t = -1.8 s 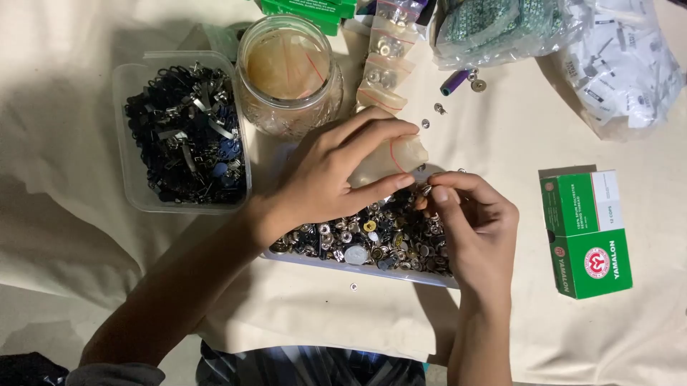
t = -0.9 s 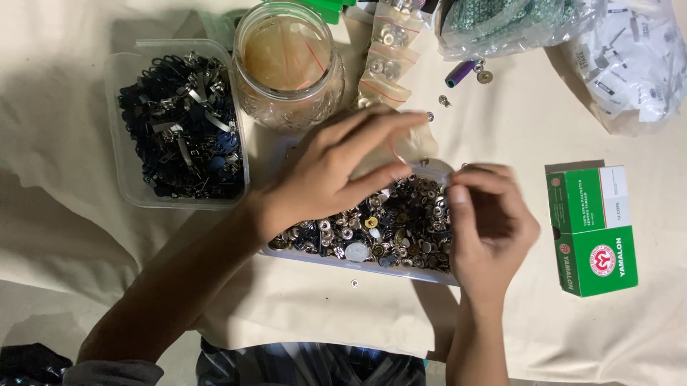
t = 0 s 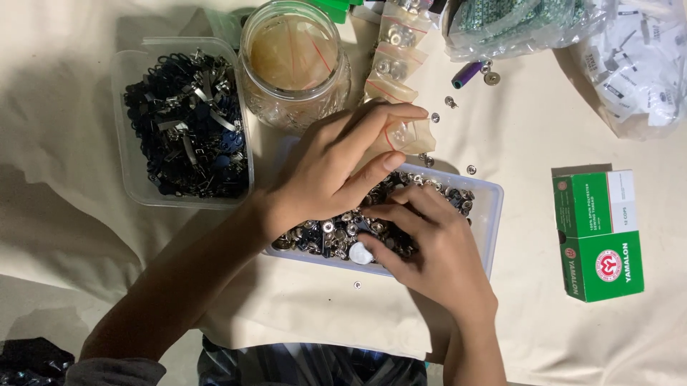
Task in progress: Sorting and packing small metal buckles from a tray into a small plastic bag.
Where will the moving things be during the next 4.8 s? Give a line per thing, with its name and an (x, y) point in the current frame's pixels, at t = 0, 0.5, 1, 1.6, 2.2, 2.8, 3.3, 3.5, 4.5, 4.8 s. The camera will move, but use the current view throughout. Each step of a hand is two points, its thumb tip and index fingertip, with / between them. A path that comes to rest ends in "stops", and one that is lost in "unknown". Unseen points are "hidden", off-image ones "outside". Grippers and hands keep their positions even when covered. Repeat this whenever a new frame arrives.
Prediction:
small clear zip bag with red line: (401, 138) (403, 140) (407, 144) (408, 151) (409, 150) (387, 126) (373, 109) (363, 104) (399, 163) (394, 181)
left hand: (398, 153)/(417, 116) (405, 158)/(421, 117) (407, 163)/(423, 122) (410, 169)/(426, 132) (410, 165)/(428, 126) (379, 144)/(403, 104) (368, 130)/(387, 84) (347, 121)/(372, 80) (418, 187)/(430, 142) (417, 216)/(446, 146)
right hand: (362, 236)/(364, 211) (381, 213)/(387, 196) (381, 208)/(383, 196) (373, 215)/(379, 207) (339, 239)/(344, 232) (325, 248)/(320, 221) (353, 237)/(342, 223) (329, 227)/(329, 208) (421, 198)/(417, 195) (410, 201)/(414, 214)

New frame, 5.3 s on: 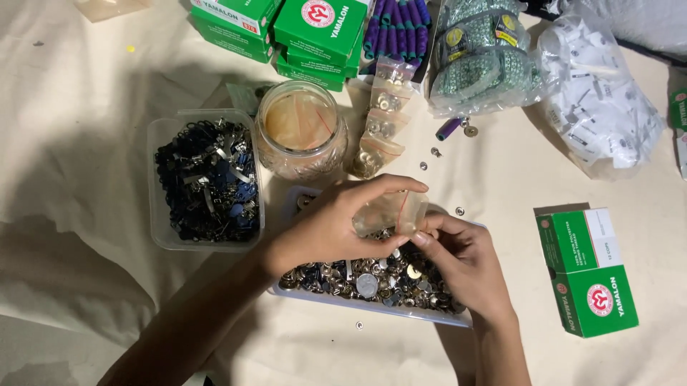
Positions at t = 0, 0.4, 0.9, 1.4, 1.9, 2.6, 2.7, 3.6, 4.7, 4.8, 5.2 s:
small clear zip bag with red line: (392, 212) (392, 211) (396, 219) (395, 214) (391, 200) (393, 206) (392, 210) (377, 166) (384, 179) (385, 182) (396, 191)
large silver coin-like disc: (366, 284) (366, 284) (366, 284) (366, 284) (366, 284) (366, 284) (366, 284) (366, 284) (366, 284) (366, 284) (374, 268)
small silver snap buckle: (414, 234) (419, 233) (422, 220) (430, 224) hidden hidden hidden hidden hidden hidden hidden
left hand: (403, 240)/(428, 181) (408, 240)/(427, 176) (413, 248)/(429, 191) (412, 243)/(425, 188) (406, 223)/(413, 178) (406, 227)/(410, 186) (406, 233)/(414, 190) (379, 183)/(382, 140) (392, 197)/(398, 153) (392, 200)/(400, 159) (400, 211)/(413, 166)
right hand: (408, 232)/(403, 236) (423, 232)/(419, 232) (424, 222)/(422, 218) (443, 224)/(439, 216) (409, 234)/(414, 225) (411, 239)/(413, 241) (442, 221)/(445, 223) (377, 250)/(377, 223) (380, 256)/(380, 243) (366, 262)/(376, 233) (355, 268)/(366, 246)

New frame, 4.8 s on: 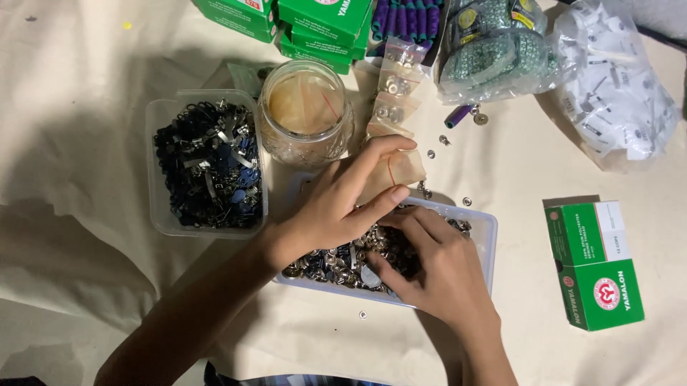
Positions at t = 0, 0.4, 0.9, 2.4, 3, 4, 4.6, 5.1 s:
small clear zip bag with red line: (394, 170) (405, 180) (394, 187) (326, 180) (360, 227) (370, 231) (375, 231) (358, 213)
large silver coin-like disc: (370, 276) (379, 259) hidden hidden hidden hidden hidden hidden
left hand: (402, 189)/(410, 146) (408, 201)/(423, 154) (389, 184)/(404, 177) (315, 189)/(342, 158) (388, 243)/(398, 215) (393, 245)/(394, 231) (393, 248)/(408, 223) (377, 225)/(387, 201)
right hand: (372, 253)/(382, 223) (360, 259)/(371, 237) (371, 246)/(373, 223) (333, 253)/(327, 246) (399, 247)/(399, 240) (401, 252)/(404, 235) (432, 244)/(431, 236) (433, 242)/(427, 234)

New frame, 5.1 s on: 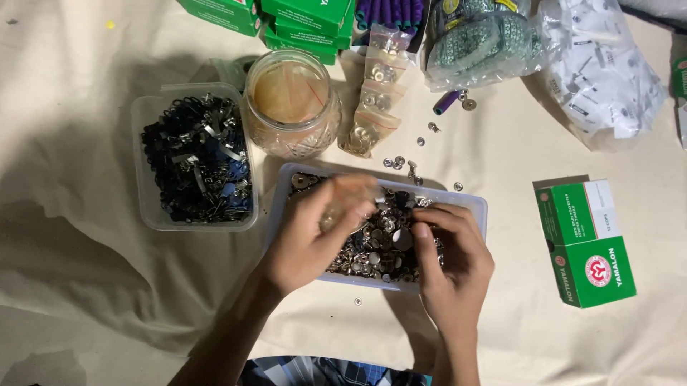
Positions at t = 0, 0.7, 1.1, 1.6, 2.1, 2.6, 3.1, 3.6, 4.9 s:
small clear zip bag with red line: (348, 198) (337, 185) (347, 191) (310, 178) (317, 178) (323, 178) (334, 182) (356, 202) (361, 226)
left hand: (366, 209)/(376, 186) (346, 186)/(353, 165) (360, 195)/(362, 172) (312, 177)/(331, 167) (317, 174)/(343, 162) (319, 187)/(342, 159) (336, 183)/(347, 165) (362, 205)/(371, 210) (387, 240)/(386, 205)
right hand: (422, 224)/(416, 217) (402, 220)/(393, 208) (381, 228)/(374, 211) (368, 250)/(371, 236) (368, 237)/(365, 230) (372, 264)/(373, 243) (414, 253)/(412, 237) (395, 263)/(392, 241) (394, 243)/(396, 226)

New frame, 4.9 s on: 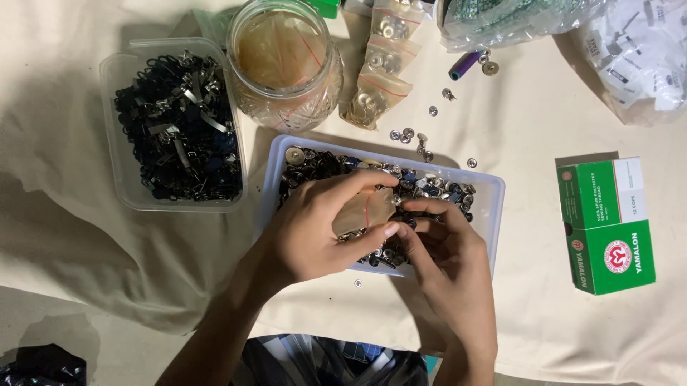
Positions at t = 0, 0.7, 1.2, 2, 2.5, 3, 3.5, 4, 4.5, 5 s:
small clear zip bag with red line: (364, 210) (368, 209) (378, 223) (368, 189) (370, 191) (374, 211) (381, 220) (379, 211) (349, 167) (365, 184)
small round metal snap cap: (401, 216) (412, 228) (441, 229) (378, 187) hidden hidden hidden hidden hidden hidden
left hand: (393, 228)/(393, 187) (389, 229)/(398, 181) (402, 257)/(409, 193) (369, 201)/(390, 171) (376, 204)/(391, 172) (402, 242)/(402, 182) (402, 252)/(406, 195) (401, 235)/(405, 186) (338, 171)/(364, 159) (373, 195)/(380, 175)
right hand: (400, 228)/(403, 208) (402, 230)/(404, 227) (428, 228)/(427, 224) (409, 256)/(395, 235) (384, 257)/(377, 248) (416, 232)/(418, 231) (430, 230)/(430, 222) (437, 235)/(433, 220) (421, 256)/(418, 243) (400, 263)/(400, 248)

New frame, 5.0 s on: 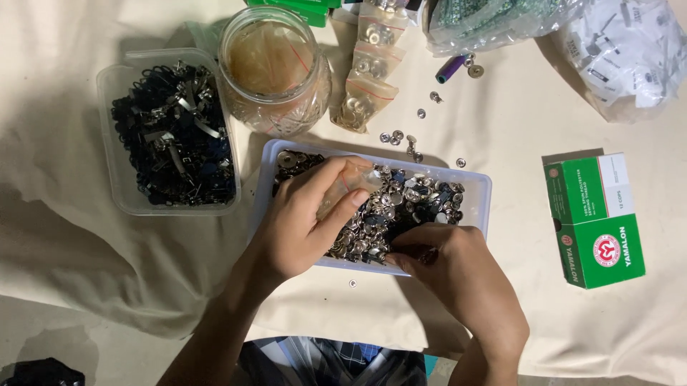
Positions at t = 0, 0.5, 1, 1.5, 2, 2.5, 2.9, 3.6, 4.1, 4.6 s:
small clear zip bag with red line: (352, 183) (363, 205) (364, 211) (367, 217) (364, 211) (364, 212) (366, 214) (368, 225) (358, 186) (358, 189)
left hand: (360, 193)/(366, 174) (387, 231)/(387, 170) (388, 241)/(388, 178) (388, 250)/(393, 188) (386, 237)/(388, 181) (388, 239)/(390, 183) (387, 243)/(392, 183) (390, 255)/(397, 202) (358, 198)/(372, 171) (359, 200)/(374, 171)
right hand: (391, 261)/(391, 247) (393, 256)/(387, 249) (381, 254)/(376, 248) (410, 229)/(413, 220) (396, 253)/(392, 242) (379, 249)/(385, 253) (386, 247)/(381, 234) (407, 236)/(393, 213) (413, 220)/(409, 211) (409, 223)/(414, 203)

